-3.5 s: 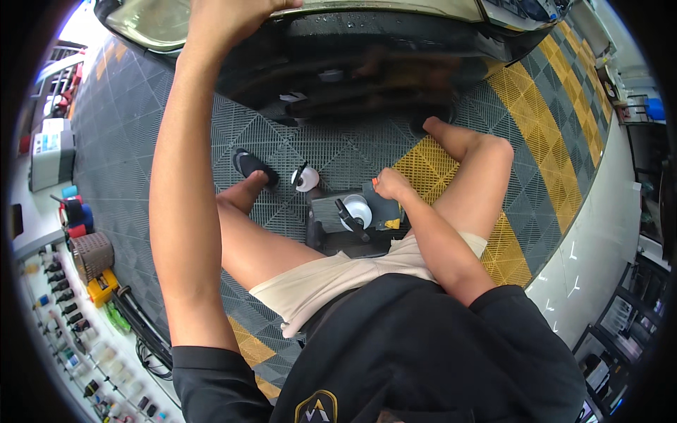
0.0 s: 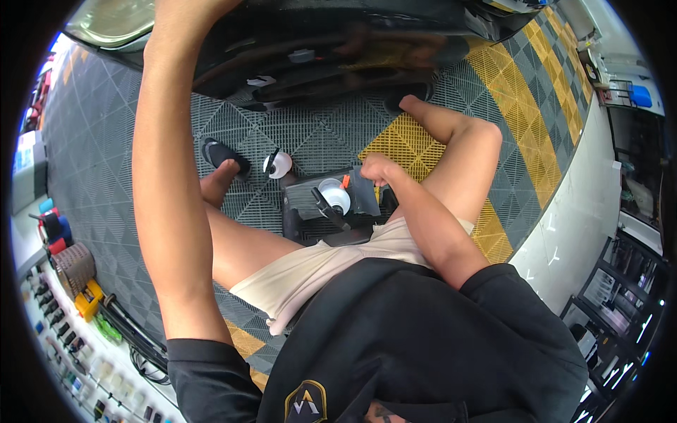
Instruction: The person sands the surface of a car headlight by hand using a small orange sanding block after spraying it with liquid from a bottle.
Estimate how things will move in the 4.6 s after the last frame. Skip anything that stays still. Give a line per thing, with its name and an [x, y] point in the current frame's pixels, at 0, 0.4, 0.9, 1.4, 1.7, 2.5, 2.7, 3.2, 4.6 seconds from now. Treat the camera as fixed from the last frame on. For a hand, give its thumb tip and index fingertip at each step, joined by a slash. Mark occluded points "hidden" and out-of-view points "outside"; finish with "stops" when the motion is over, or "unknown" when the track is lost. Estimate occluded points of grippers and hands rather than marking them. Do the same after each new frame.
dark gray sandpaper sheet: [364, 191] [352, 158] [352, 155] [353, 163] [353, 165] [353, 129] [337, 121] [338, 121] [299, 102]
right hand: [365, 171]/[369, 176] [365, 145]/[370, 154] [356, 133]/[354, 128] [357, 132]/[355, 134] [356, 133]/[355, 134] [379, 109]/[378, 113] [369, 119]/[371, 119] [355, 135]/[353, 139] [393, 109]/[391, 111]

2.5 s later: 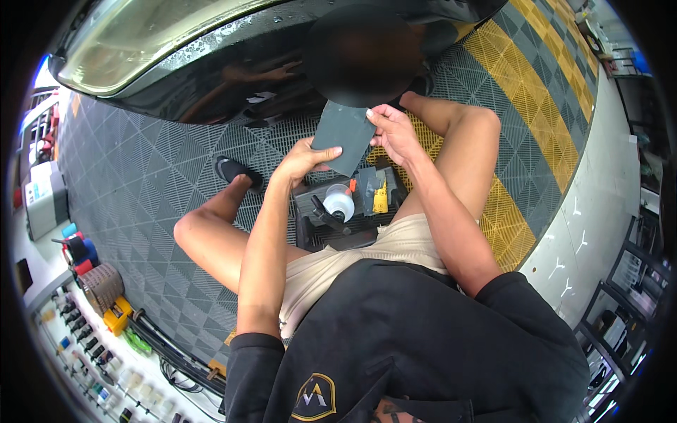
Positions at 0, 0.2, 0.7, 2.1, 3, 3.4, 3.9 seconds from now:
dark gray sandpaper sheet: [343, 136] [326, 130] [327, 130] [285, 118] [380, 193] stops
left hand: [338, 143]/[334, 136] [313, 128]/[316, 125] [321, 133]/[322, 130] [291, 124]/[290, 120] [369, 192]/[375, 185] [323, 180]/[334, 154] [356, 209]/[336, 181]
right hand: [368, 112]/[368, 116] [358, 123]/[361, 123] [347, 142]/[348, 145] [382, 110]/[381, 113] [388, 113]/[378, 110] [386, 102]/[385, 102] [387, 115]/[385, 114]

